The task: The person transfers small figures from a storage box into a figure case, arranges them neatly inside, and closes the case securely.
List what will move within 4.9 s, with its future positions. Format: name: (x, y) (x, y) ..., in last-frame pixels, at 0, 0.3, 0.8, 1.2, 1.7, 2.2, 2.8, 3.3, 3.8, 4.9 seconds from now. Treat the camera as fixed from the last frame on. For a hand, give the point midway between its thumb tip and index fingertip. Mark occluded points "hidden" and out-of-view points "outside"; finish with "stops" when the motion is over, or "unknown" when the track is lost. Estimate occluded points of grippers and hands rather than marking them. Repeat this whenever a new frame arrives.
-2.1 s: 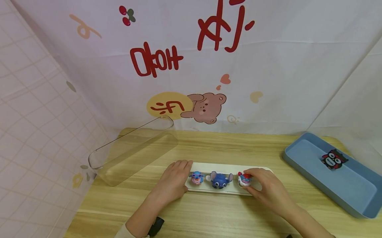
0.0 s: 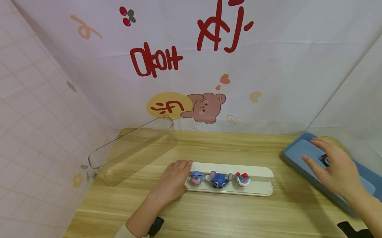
black and red block figure: (325, 159) (325, 159) (332, 158) (332, 158) (332, 157) (332, 156) (334, 152) (333, 152) (331, 153) (302, 160)
right hand: (309, 148) (324, 144) (332, 145) (334, 149) (335, 155) (337, 155) (337, 149) (337, 149) (334, 146) (305, 160)

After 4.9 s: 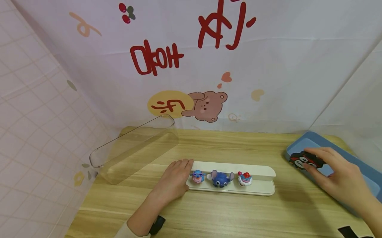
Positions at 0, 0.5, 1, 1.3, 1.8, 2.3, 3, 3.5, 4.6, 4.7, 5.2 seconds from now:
black and red block figure: (306, 160) (289, 169) (277, 175) (271, 178) (265, 182) stops
right hand: (308, 160) (291, 170) (279, 176) (273, 179) (266, 182) (264, 183) (262, 183) (265, 182) (280, 176) (280, 176) (277, 184)

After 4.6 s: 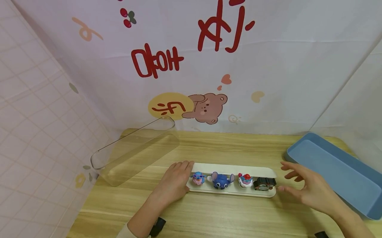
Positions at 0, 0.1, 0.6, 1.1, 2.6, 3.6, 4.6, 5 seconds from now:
left hand: (192, 177) (192, 177) (192, 177) (192, 177) (161, 154) (126, 150) (125, 150) (129, 145)
right hand: (281, 178) (281, 178) (277, 186) (277, 188) (273, 192) stops

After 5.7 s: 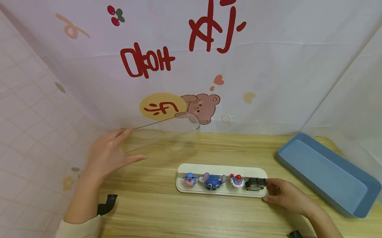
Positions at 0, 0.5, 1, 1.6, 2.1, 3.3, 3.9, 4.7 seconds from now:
clear plastic case cover: (150, 143) (172, 139) (192, 137) (216, 137) (226, 144) (234, 160) (233, 164) (231, 166)
left hand: (137, 143) (155, 141) (168, 139) (187, 140) (197, 143) (206, 156) (208, 160) (208, 162)

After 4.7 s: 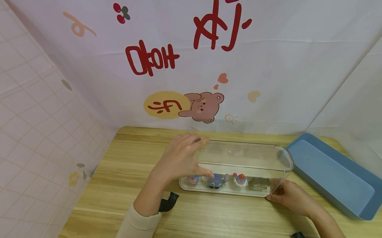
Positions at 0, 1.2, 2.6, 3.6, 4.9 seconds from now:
clear plastic case cover: (235, 165) (234, 167) (232, 170) stops
left hand: (212, 160) (213, 162) (213, 166) stops

